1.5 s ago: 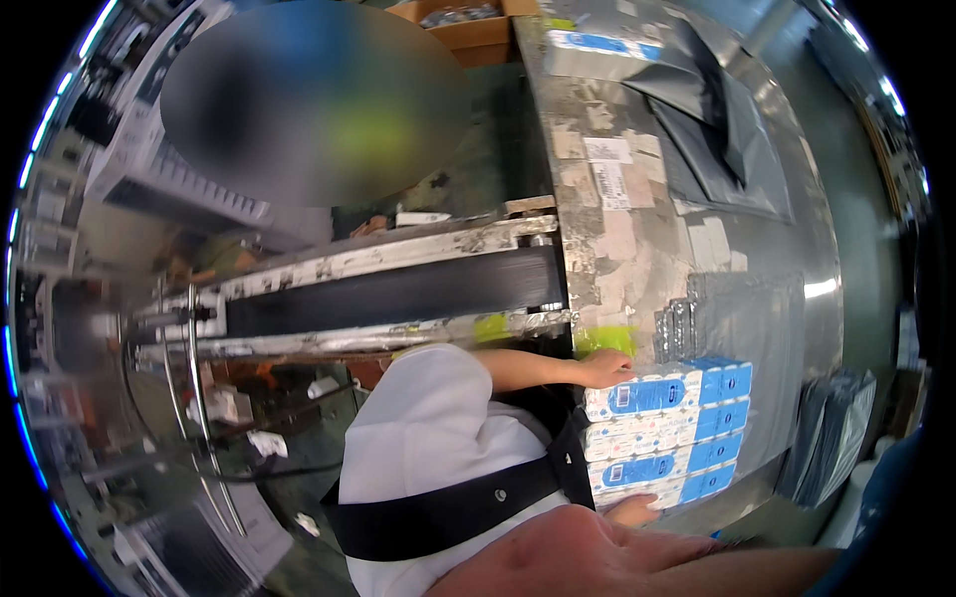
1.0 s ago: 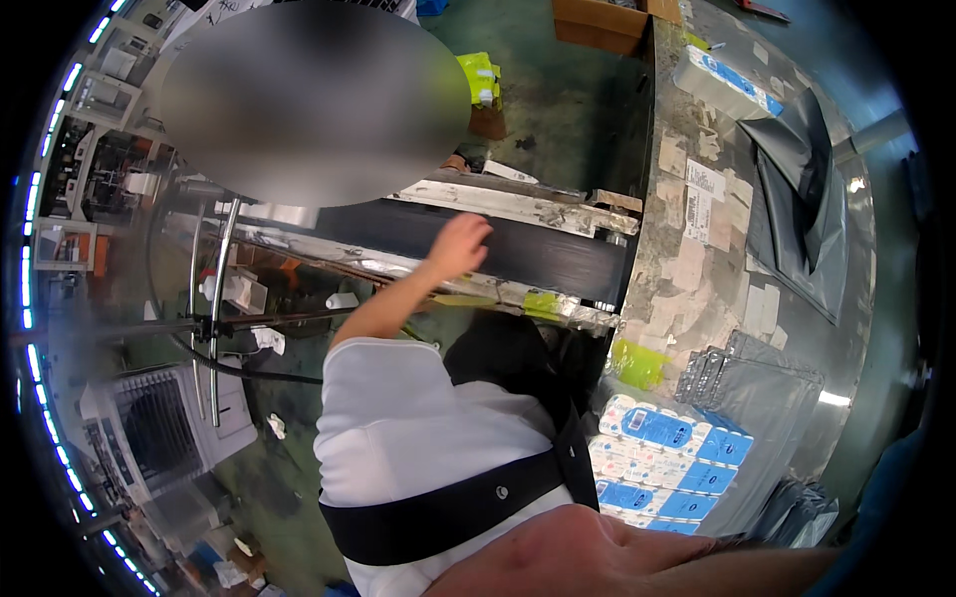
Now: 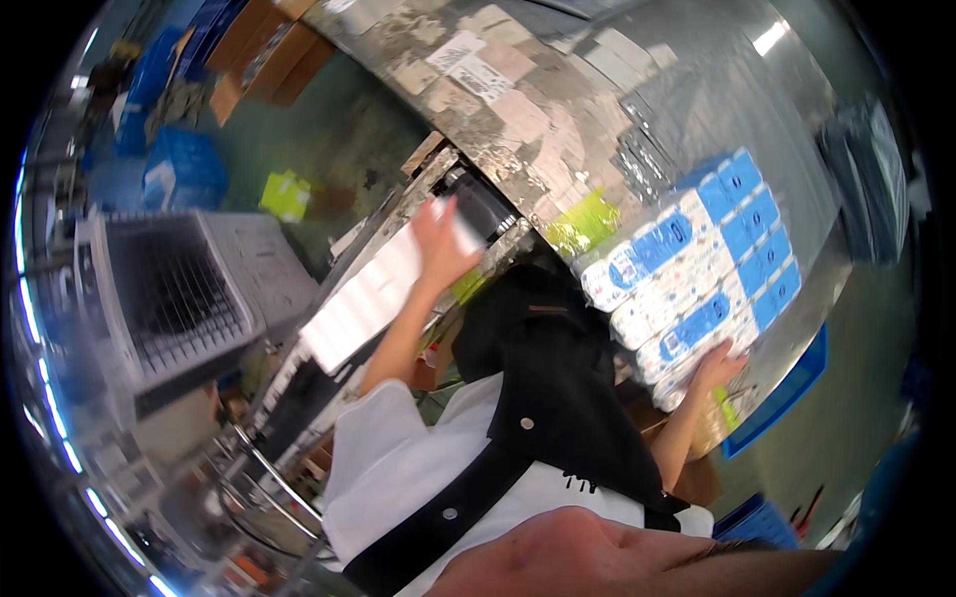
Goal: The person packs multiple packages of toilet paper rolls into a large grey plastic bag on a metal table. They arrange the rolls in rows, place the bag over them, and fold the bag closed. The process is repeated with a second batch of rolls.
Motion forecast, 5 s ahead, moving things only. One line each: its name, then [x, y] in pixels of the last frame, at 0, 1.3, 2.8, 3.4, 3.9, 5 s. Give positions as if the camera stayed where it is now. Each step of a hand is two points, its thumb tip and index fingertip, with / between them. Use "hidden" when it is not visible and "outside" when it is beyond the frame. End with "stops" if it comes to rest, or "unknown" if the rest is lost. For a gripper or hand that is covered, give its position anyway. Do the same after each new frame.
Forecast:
row of four blue-and-white toilet paper packs: [695, 279] [696, 274] hidden [735, 278] [721, 280] [719, 281]
single blue-and-white toilet paper pack: [385, 291] [580, 151] [626, 151] [662, 183] [628, 198] [624, 204]
large grey plastic bag: [739, 127] [739, 127] [739, 127] [739, 127] [739, 127] [776, 169]
left hand: [478, 248]/[451, 197] [546, 147]/[543, 152] [596, 190]/[585, 127] [627, 156]/[631, 174] [580, 170]/[594, 188] [653, 87]/[650, 88]

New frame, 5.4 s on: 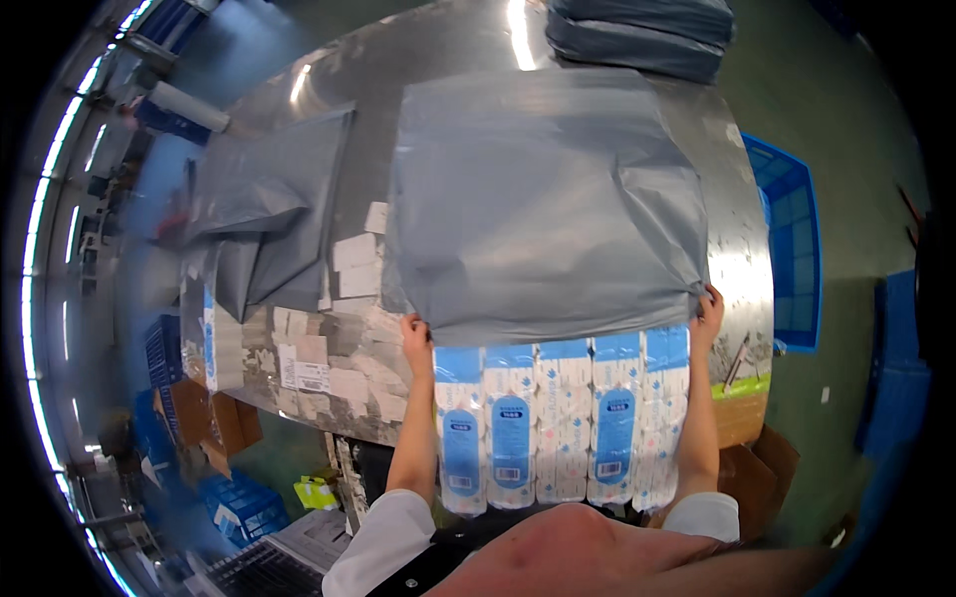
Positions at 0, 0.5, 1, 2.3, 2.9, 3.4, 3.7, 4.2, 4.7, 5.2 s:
row of four blue-and-white toilet paper packs: [587, 410] [587, 410] [587, 410] [576, 422] [595, 491] [593, 473] [631, 535] [714, 488] [905, 185] hidden
single blue-and-white toilet paper pack: [460, 418] [460, 418] [460, 418] [448, 409] [468, 469] [472, 464] [439, 492] [406, 460] [206, 129] hidden
large grey plastic bag: [550, 224] [540, 209] [536, 203] [543, 262] [560, 335] [555, 320] [596, 373] [618, 450] [706, 178] [598, 296]
left hand: [425, 334]/[425, 323] [421, 302]/[418, 293] [432, 322]/[433, 322] [428, 364]/[426, 364] [436, 413]/[433, 412] [434, 411]/[434, 406] [401, 399]/[411, 385] [224, 272]/[223, 308] [181, 182]/[186, 205] [426, 377]/[425, 384]
right hand: [695, 307]/[701, 291] [676, 273]/[678, 267] [684, 288]/[683, 290] [679, 322]/[672, 325] [682, 414]/[680, 405] [674, 398]/[675, 391] [748, 383]/[741, 377] [895, 233]/[883, 240] unknown

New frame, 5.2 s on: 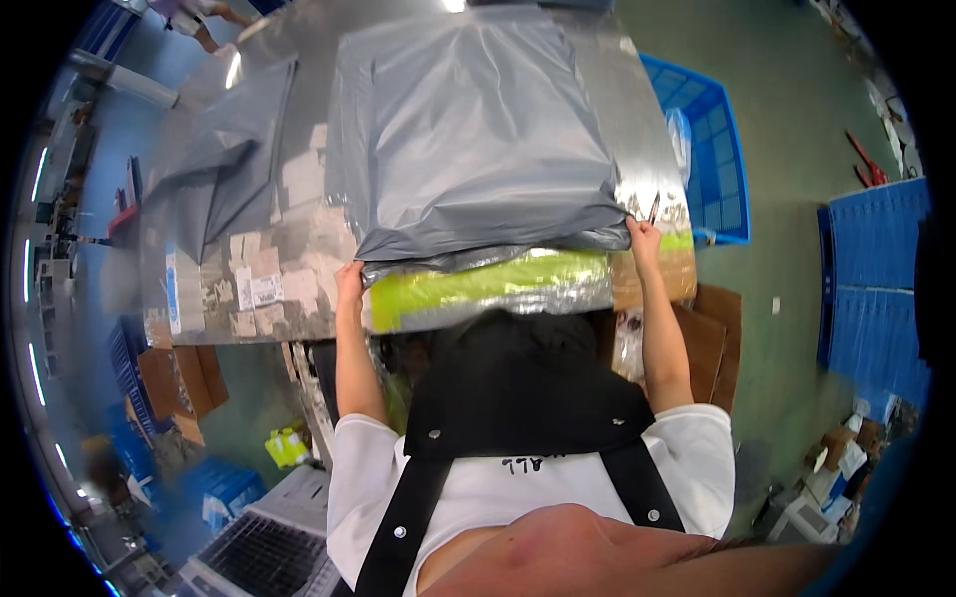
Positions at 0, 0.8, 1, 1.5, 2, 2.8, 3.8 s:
large grey plastic bag: [485, 149] [494, 208] [497, 216] [496, 216] [492, 221] [499, 204] [485, 176]
left hand: [362, 257]/[362, 263] [380, 297]/[363, 316] [381, 299]/[364, 316] [370, 285]/[364, 290] [372, 283]/[367, 289] [347, 256]/[360, 227] [363, 217]/[366, 209]
right hand: [629, 218]/[634, 236] [491, 293]/[488, 281] [490, 286]/[493, 286] [492, 293]/[491, 287] [501, 329]/[498, 322] [638, 234]/[615, 214] [623, 179]/[615, 175]

